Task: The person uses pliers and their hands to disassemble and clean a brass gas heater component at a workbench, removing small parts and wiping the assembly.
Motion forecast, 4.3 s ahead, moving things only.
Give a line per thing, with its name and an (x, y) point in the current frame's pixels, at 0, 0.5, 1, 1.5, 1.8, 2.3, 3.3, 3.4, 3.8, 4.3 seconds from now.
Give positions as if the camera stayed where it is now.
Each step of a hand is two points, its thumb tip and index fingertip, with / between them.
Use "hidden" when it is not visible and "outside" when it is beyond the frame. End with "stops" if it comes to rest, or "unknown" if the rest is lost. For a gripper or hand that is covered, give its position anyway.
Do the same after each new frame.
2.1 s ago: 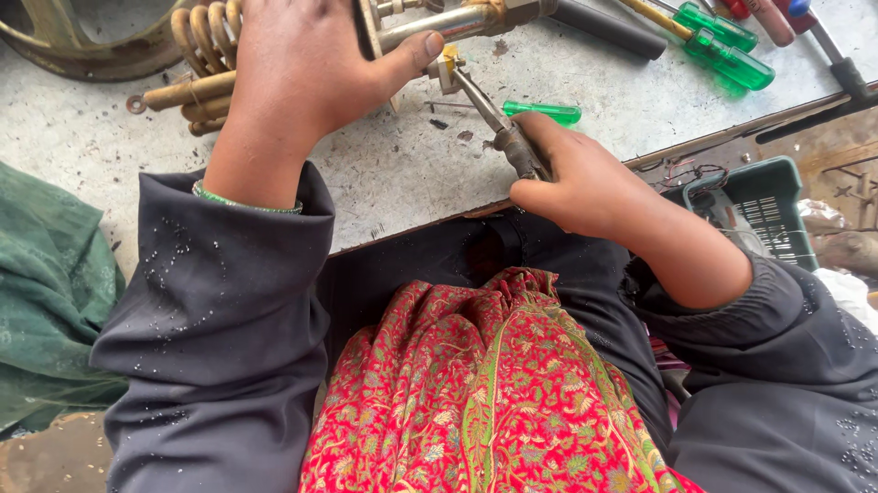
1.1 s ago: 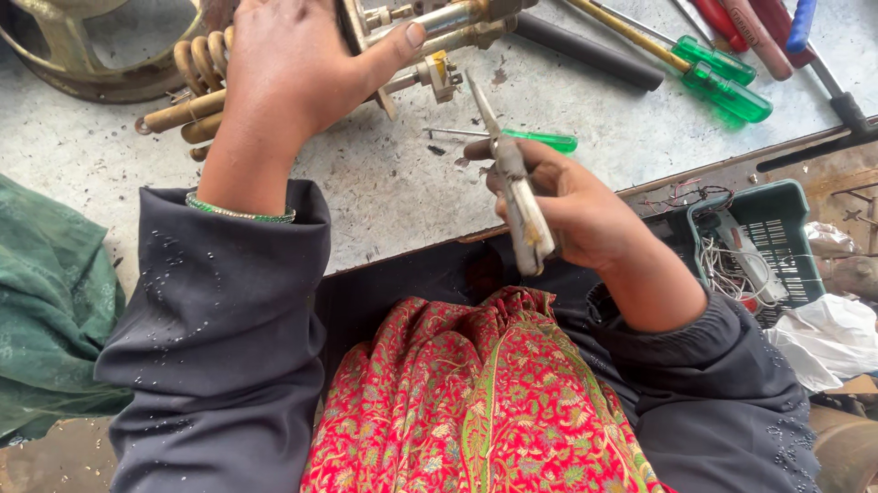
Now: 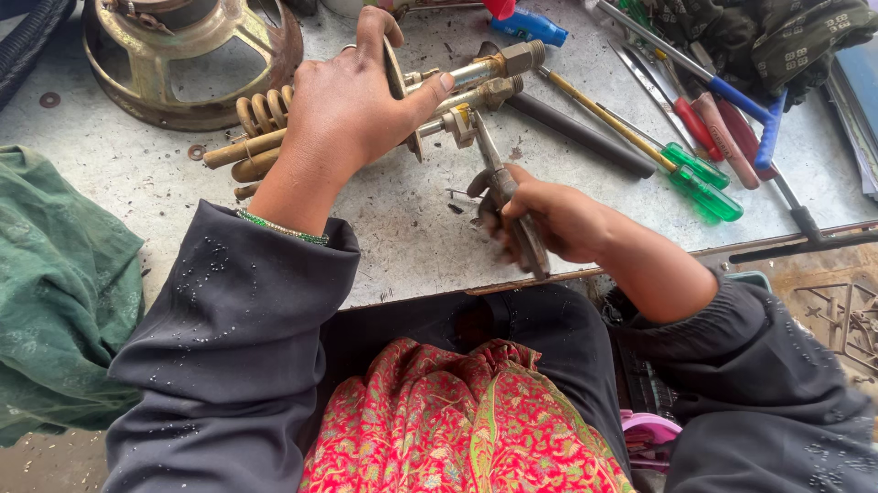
needle-nose pliers: (502, 185) (511, 172) (498, 170) (546, 157) (539, 188) (503, 183) (511, 170) (517, 158) (538, 163) (507, 177)
left hand: (443, 88)/(383, 26) (447, 84)/(363, 17) (437, 72)/(356, 5) (433, 78)/(365, 19) (433, 74)/(376, 27) (439, 73)/(392, 31) (438, 65)/(385, 25) (438, 64)/(384, 25) (444, 67)/(387, 23) (446, 67)/(387, 32)
right hand: (511, 207)/(487, 187) (507, 201)/(509, 181) (508, 202)/(512, 180) (523, 199)/(547, 145) (550, 221)/(527, 162) (522, 209)/(492, 166) (508, 198)/(514, 179) (511, 189)/(528, 163) (552, 195)/(502, 143) (514, 218)/(495, 155)

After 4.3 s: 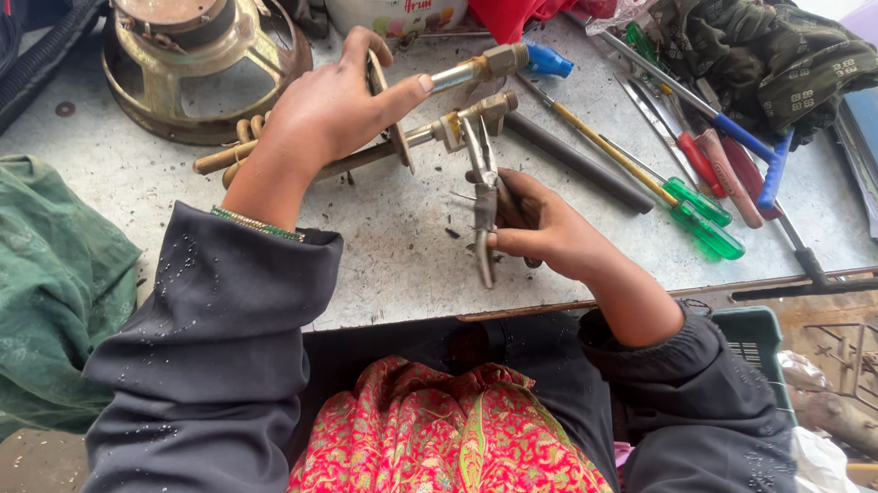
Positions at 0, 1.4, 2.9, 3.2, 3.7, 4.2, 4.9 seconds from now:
brass heater element assembly: (388, 116) (385, 107) (376, 105) (378, 106) (375, 105) (373, 103) (368, 111)
needle-nose pliers: (487, 199) (486, 169) (460, 206) (455, 202) (466, 191) (467, 198) (498, 206)
left hand: (425, 89)/(373, 55) (416, 130)/(374, 29) (402, 127)/(367, 29) (404, 128)/(366, 33) (402, 126)/(364, 31) (399, 127)/(362, 32) (387, 133)/(364, 42)
right hand: (492, 240)/(478, 177) (489, 198)/(505, 171) (462, 229)/(443, 183) (453, 213)/(437, 190) (460, 213)/(470, 202) (469, 212)/(470, 214) (500, 236)/(519, 215)

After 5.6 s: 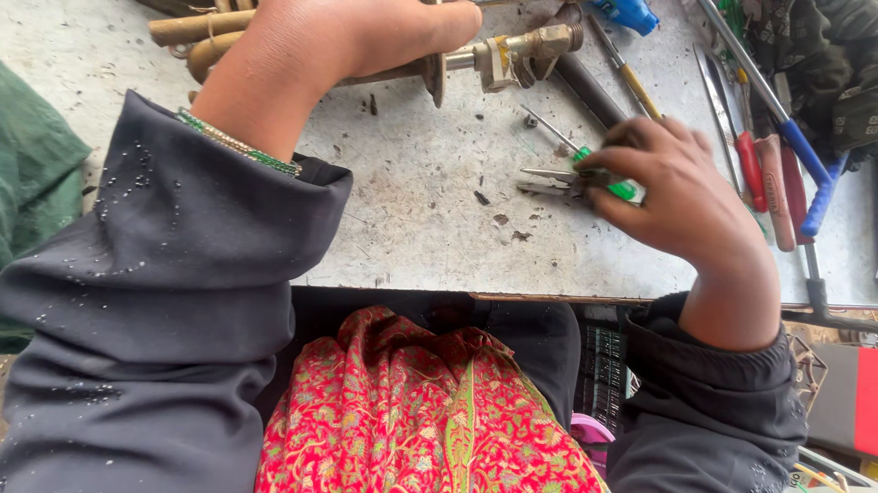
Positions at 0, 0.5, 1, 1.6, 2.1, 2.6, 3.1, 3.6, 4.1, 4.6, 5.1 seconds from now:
brass heater element assembly: (431, 62) (440, 58) (439, 43) (438, 26) (430, 23) (445, 17) (441, 28) (436, 32) (422, 56) (460, 61) (470, 70)
right hand: (591, 192)/(583, 166) (551, 182)/(545, 164) (457, 273)/(447, 250) (458, 273)/(449, 253) (446, 281)/(438, 265) (424, 319)/(413, 307) outside outside (520, 134)/(530, 84) (523, 157)/(526, 142) (555, 192)/(535, 155)

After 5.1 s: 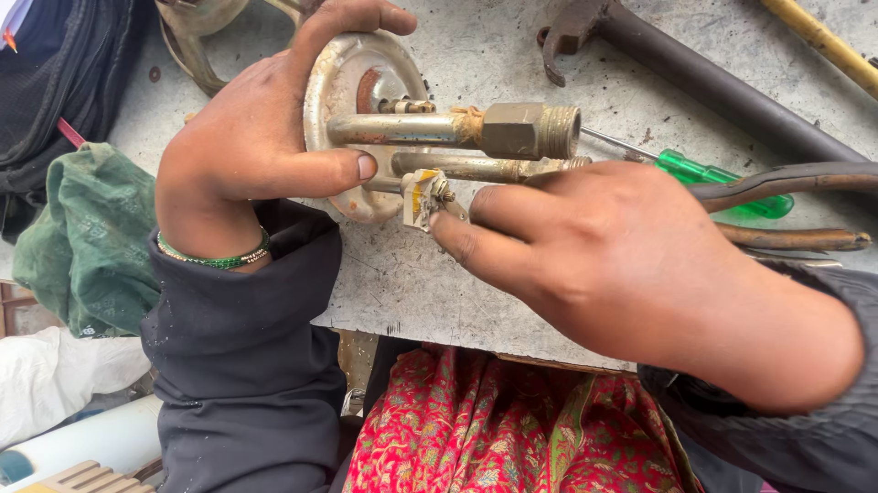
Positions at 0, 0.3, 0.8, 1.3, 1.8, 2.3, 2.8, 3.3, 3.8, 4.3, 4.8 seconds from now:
brass heater element assembly: (381, 130) (381, 136) (383, 135) (379, 135) (374, 129) (381, 127) (417, 106) (417, 118) (421, 124) (405, 127) (410, 134)
left hand: (362, 181)/(388, 28) (361, 186)/(390, 32) (368, 179)/(383, 31) (372, 179)/(382, 35) (376, 172)/(381, 28) (399, 145)/(371, 54) (407, 140)/(390, 72) (419, 134)/outside (406, 147)/outside (394, 148)/outside (377, 150)/outside
right hand: (513, 259)/(465, 222) (519, 275)/(443, 223) (545, 260)/(535, 245) (565, 284)/(543, 269) (469, 247)/(458, 196) (445, 212)/(432, 158) (469, 161)/(482, 122) (492, 176)/(465, 124) (487, 169)/(474, 112) (494, 167)/(460, 124) (508, 168)/(486, 117)

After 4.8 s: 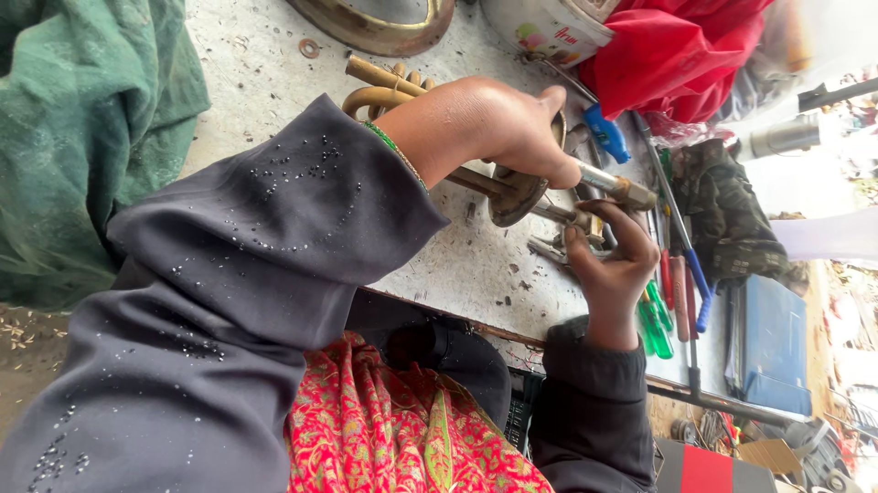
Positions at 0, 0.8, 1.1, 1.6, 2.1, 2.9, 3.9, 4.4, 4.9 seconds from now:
brass heater element assembly: (521, 178) (488, 146) (534, 169) (539, 168) (536, 165) (541, 171) (485, 180) (473, 188) (480, 190)
left hand: (551, 182)/(535, 82) (552, 218)/(601, 108) (533, 208)/(568, 131) (538, 211)/(577, 140) (534, 208)/(582, 139) outside/(522, 19) (527, 146)/(567, 139) (522, 159)/(565, 152) (538, 171)/(565, 148)
right hand: (577, 228)/(591, 201) (561, 233)/(571, 195) (568, 238)/(591, 209) (577, 250)/(604, 216) (572, 254)/(596, 215) (600, 254)/(612, 219) (565, 262)/(572, 251) (508, 268)/(517, 241) (608, 280)/(614, 270)

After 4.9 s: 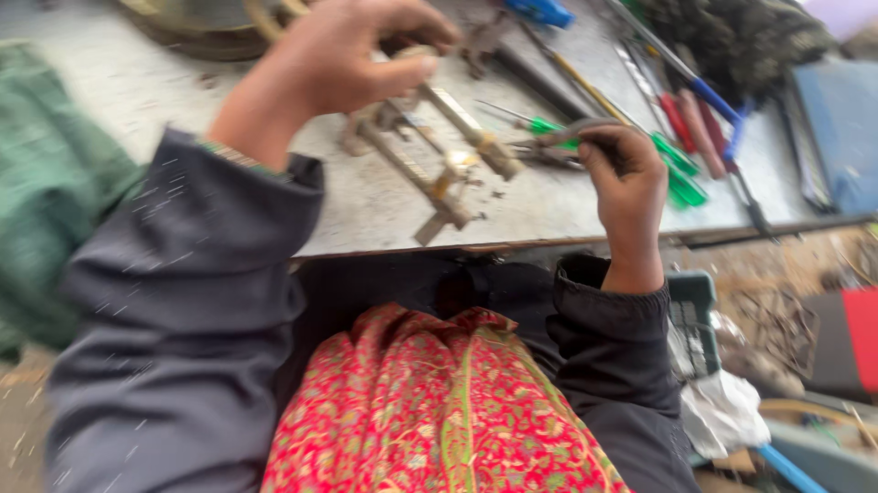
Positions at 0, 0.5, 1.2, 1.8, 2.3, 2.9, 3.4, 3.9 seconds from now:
brass heater element assembly: (391, 116) (406, 101) (397, 47) (422, 51) (450, 53) (451, 64) (426, 105) (429, 116)
green cloth: (48, 192) (48, 192) (48, 192) (48, 192) (48, 192) (48, 192) (48, 192) (309, 192)
left hand: (431, 71)/(449, 36) (478, 93)/(489, 56) (481, 21)/(466, 23) (490, 2)/(478, 4) outside outside (159, 182)/outside (256, 134)/(188, 105)
right hand: (581, 147)/(583, 134) outside outside outside outside (519, 188)/(577, 86) (512, 194)/(546, 115) (511, 196)/(536, 138)

